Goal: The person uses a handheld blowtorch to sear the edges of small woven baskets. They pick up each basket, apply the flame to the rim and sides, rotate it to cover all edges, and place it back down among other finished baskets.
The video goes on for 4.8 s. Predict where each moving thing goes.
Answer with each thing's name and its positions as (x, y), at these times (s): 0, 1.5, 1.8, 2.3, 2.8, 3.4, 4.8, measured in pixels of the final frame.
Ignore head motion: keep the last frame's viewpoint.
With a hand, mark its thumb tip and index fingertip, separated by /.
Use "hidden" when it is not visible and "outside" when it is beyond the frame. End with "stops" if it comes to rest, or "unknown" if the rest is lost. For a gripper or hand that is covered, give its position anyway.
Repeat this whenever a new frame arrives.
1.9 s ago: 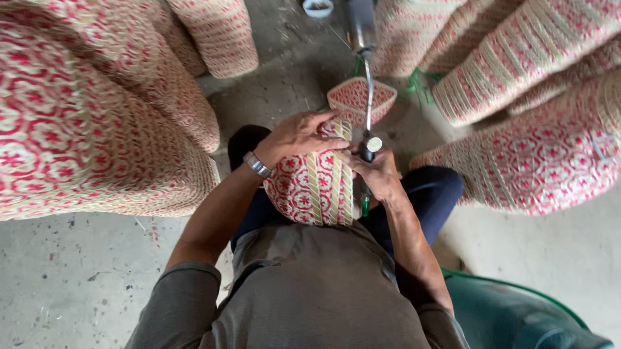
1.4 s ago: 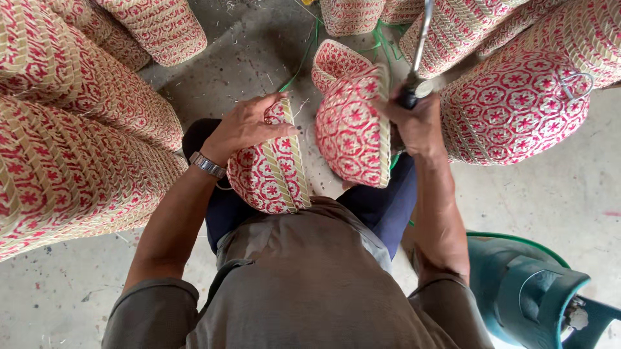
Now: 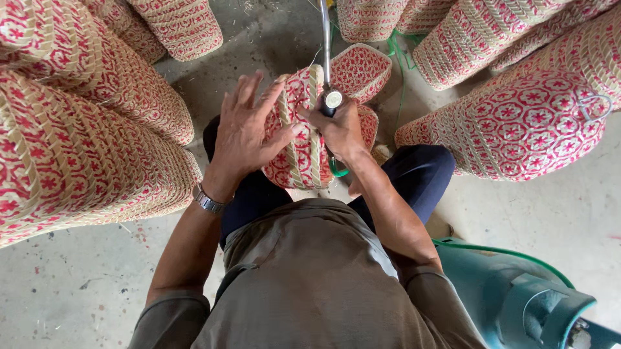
handheld gas blowtorch: (327, 53) (353, 93) (357, 96) (446, 47) (417, 53) (335, 96) (369, 57)
square red-patterned woven basket: (278, 136) (316, 146) (312, 150) (325, 156) (275, 49) (230, 5) (259, 31)
domed red-patterned woven basket: (306, 131) (341, 141) (338, 146) (405, 80) (434, 90) stops
left hand: (299, 131)/(278, 80) (330, 141)/(306, 113) (324, 141)/(316, 117) (293, 162)/(296, 158) (267, 104)/(263, 94) (248, 66)/(236, 56) (238, 83)/(238, 74)
right hand: (304, 110)/(319, 115) (328, 154)/(339, 159) (336, 157)/(345, 160) (403, 97)/(416, 100) (405, 116)/(421, 111) (359, 148)/(373, 140) (390, 104)/(400, 106)

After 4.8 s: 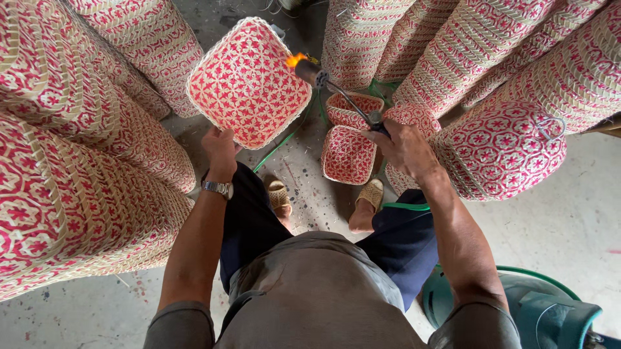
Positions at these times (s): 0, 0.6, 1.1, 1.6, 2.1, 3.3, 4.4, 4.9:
handheld gas blowtorch: (344, 97) (345, 97) (332, 91) (310, 103) (305, 104) (323, 102) (343, 70) (324, 113)
square red-patterned woven basket: (248, 83) (258, 94) (271, 108) (280, 116) (281, 119) (293, 107) (323, 153) (296, 119)
left hand: (231, 129)/(231, 121) (234, 133)/(234, 125) (242, 137)/(239, 125) (246, 136)/(244, 130) (241, 133)/(239, 120) (272, 144)/(272, 141) (277, 136)/(270, 113) (255, 144)/(247, 137)
right hand: (367, 134)/(378, 135) (367, 136)/(377, 139) (353, 129)/(364, 134) (342, 140)/(354, 142) (337, 140)/(350, 147) (340, 151)/(349, 145) (361, 124)/(374, 129) (347, 149)/(359, 142)

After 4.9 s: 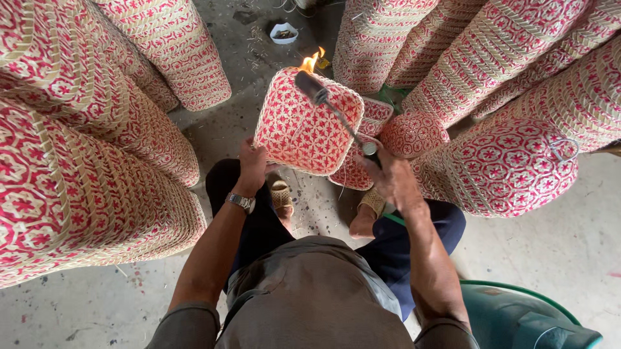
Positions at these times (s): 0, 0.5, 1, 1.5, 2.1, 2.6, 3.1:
handheld gas blowtorch: (340, 118) (315, 122) (317, 130) (324, 138) (337, 137) (342, 126) (351, 123)
square red-patterned woven basket: (308, 122) (305, 108) (291, 90) (275, 81) (248, 73) (241, 74) (249, 70)
left hand: (265, 144)/(258, 136) (272, 147)/(276, 136) (263, 139)/(258, 126) (250, 134)/(231, 112) (238, 132)/(223, 116) (231, 132)/(221, 117) (222, 119)/(222, 104)
right hand: (360, 156)/(372, 149) (331, 160)/(343, 159) (330, 165)/(338, 160) (344, 166)/(358, 163) (354, 170)/(364, 162) (358, 167)/(369, 163) (366, 165)/(376, 162)

